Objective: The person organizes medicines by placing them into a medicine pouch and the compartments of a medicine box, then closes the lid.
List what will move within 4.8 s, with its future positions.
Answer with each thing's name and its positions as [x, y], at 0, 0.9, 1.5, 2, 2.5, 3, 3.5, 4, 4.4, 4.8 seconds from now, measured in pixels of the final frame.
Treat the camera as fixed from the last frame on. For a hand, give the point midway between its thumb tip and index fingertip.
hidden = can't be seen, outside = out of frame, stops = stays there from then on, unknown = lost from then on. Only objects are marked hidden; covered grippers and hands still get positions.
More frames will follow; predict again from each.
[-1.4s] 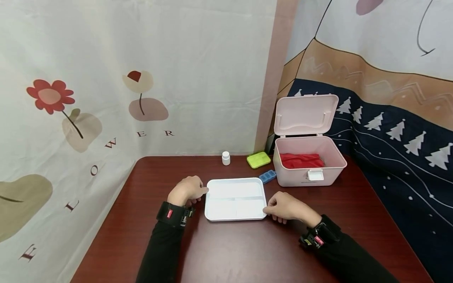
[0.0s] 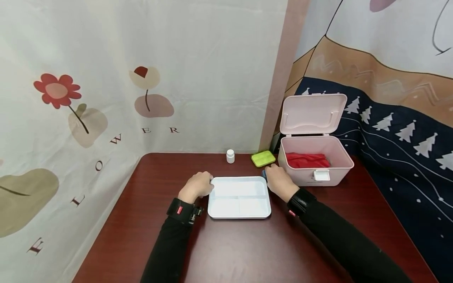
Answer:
blue pill organizer: [266, 175] [256, 189] [252, 205] stops
green pill case: [263, 159] [263, 159] [263, 159] [263, 159] [263, 159] [261, 158] [262, 161] [260, 162] [252, 166] [244, 181]
right hand: [270, 176] [257, 190] [254, 207] [253, 203] [258, 172] [258, 162] [259, 163] [261, 165] [251, 167] [243, 182]

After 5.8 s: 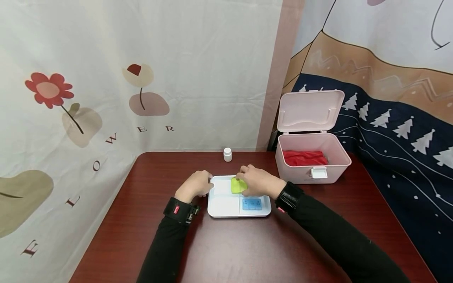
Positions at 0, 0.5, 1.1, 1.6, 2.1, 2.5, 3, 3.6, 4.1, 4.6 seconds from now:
small white pill bottle: [227, 155] [227, 155] [227, 155] [227, 155] [227, 155] [227, 155] [227, 155] [229, 155] [224, 160] [223, 178]
left hand: [213, 181] [213, 181] [213, 181] [214, 181] [214, 181] [214, 181] [218, 164] [233, 153] [226, 160] [225, 180]
right hand: [240, 188] [241, 186] [255, 174] [266, 176] [264, 180] stops

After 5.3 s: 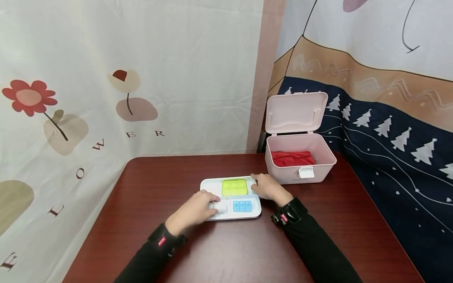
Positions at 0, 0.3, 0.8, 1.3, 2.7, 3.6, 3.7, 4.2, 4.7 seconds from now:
white compartment tray: [229, 198] [229, 198] [229, 198] [229, 198] [229, 198] [243, 173] [249, 169] [286, 152] [301, 143]
blue pill organizer: [242, 206] [242, 206] [242, 206] [242, 206] [242, 206] [258, 182] [264, 179] [301, 159] [317, 151]
green pill case: [235, 187] [235, 187] [235, 187] [235, 187] [234, 187] [248, 162] [253, 158] [287, 141] [302, 134]
small white pill bottle: [219, 207] [220, 207] [217, 208] [217, 208] [217, 207] [228, 186] [235, 182] [273, 161] [292, 153]
left hand: [219, 208] [219, 207] [209, 193] [202, 188] [200, 192] [210, 169] [216, 165] [252, 145] [271, 138]
right hand: [254, 181] [254, 181] [254, 181] [254, 181] [259, 192] [277, 164] [284, 159] [319, 142] [335, 135]

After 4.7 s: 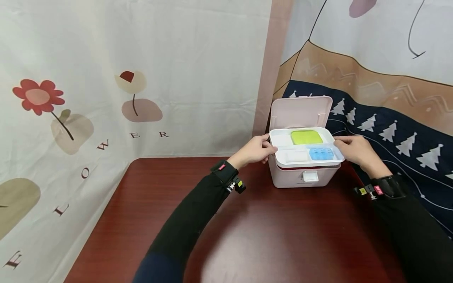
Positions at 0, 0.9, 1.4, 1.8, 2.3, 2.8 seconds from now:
white compartment tray: [306, 146] [305, 152] [304, 153] [304, 154] [302, 159] [292, 167]
blue pill organizer: [321, 154] [319, 160] [319, 161] [319, 162] [315, 168] [305, 178]
green pill case: [306, 138] [306, 144] [305, 145] [305, 146] [303, 151] [294, 158]
small white pill bottle: [296, 156] [295, 160] [294, 161] [295, 162] [290, 168] [279, 176]
pink medicine box with hinged lid: [304, 161] [304, 161] [304, 161] [304, 162] [301, 167] [291, 176]
left hand: [275, 140] [278, 152] [275, 147] [274, 143] [271, 143] [262, 149]
right hand: [339, 139] [336, 146] [334, 146] [333, 140] [328, 143] [321, 150]

